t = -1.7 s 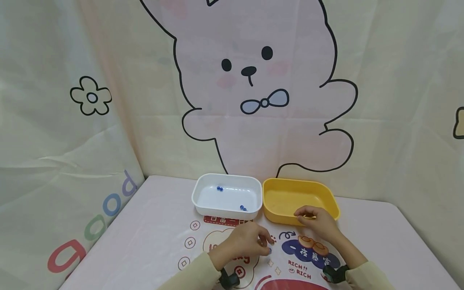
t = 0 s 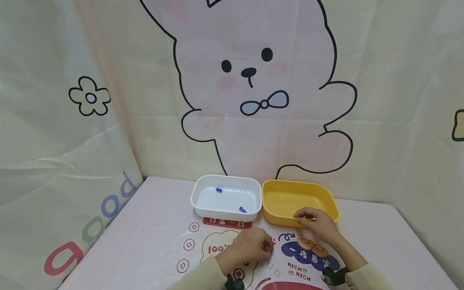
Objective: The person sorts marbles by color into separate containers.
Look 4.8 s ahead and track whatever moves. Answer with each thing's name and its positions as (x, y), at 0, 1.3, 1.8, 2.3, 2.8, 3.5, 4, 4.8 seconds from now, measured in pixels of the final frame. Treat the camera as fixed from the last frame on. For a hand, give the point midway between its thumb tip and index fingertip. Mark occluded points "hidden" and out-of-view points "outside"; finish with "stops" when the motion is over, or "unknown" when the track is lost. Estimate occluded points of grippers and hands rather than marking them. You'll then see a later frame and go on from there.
light blue glass marble: hidden (259, 223) (248, 209) (237, 198) (229, 195) (226, 199) stops
left hand: (275, 257) (264, 226) (253, 210) (242, 199) (233, 197) (230, 201) stops

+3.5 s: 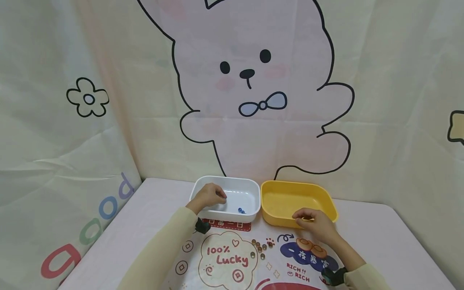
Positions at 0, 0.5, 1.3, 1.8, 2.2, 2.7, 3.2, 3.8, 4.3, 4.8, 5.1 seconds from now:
left hand: (229, 202) (228, 204) (228, 205) (230, 200) (228, 201) (232, 210) (235, 215) stops
right hand: (298, 221) (298, 220) (298, 221) (298, 220) (298, 221) (298, 221) (298, 219) (302, 217) (288, 229) (280, 241) (276, 243)

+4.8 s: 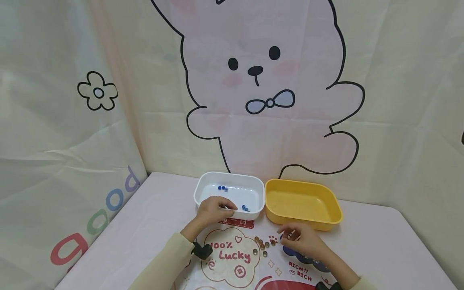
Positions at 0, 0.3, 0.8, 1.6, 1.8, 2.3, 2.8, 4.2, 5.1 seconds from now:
amber glass marble: (273, 242) (273, 242) (273, 242) (272, 242) (272, 241) (272, 241) (273, 238) (287, 197) (286, 195)
right hand: (283, 239) (279, 241) (275, 244) (273, 245) (274, 245) (275, 246) (276, 240) (291, 199) (290, 198)

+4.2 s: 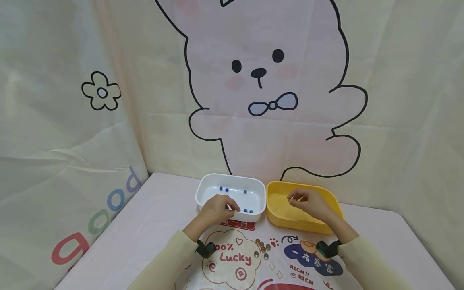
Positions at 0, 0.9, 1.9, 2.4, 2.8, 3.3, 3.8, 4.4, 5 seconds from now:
right hand: (293, 202) (291, 200) (290, 205) (291, 205) (294, 205) (292, 208) (289, 221) (277, 241) (271, 249)

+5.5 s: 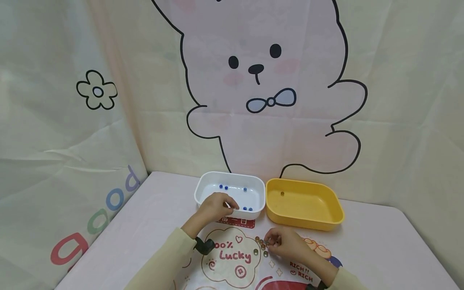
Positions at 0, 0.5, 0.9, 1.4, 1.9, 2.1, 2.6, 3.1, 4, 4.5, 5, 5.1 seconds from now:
amber glass marble: (267, 242) (267, 242) (267, 242) (268, 240) (269, 235) (271, 230) (278, 215) (284, 203) (289, 197) (294, 197) stops
right hand: (270, 248) (270, 248) (269, 248) (271, 246) (273, 238) (275, 233) (282, 218) (289, 207) (293, 199) (298, 199) stops

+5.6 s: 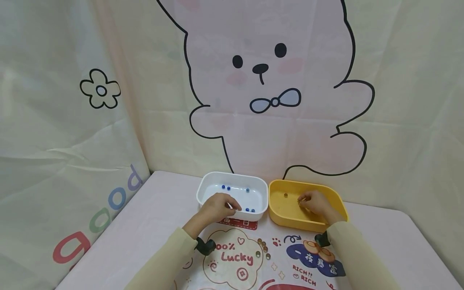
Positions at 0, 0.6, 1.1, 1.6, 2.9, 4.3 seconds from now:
right hand: (304, 205) (304, 205) (304, 203) (303, 205) (275, 246) (270, 261)

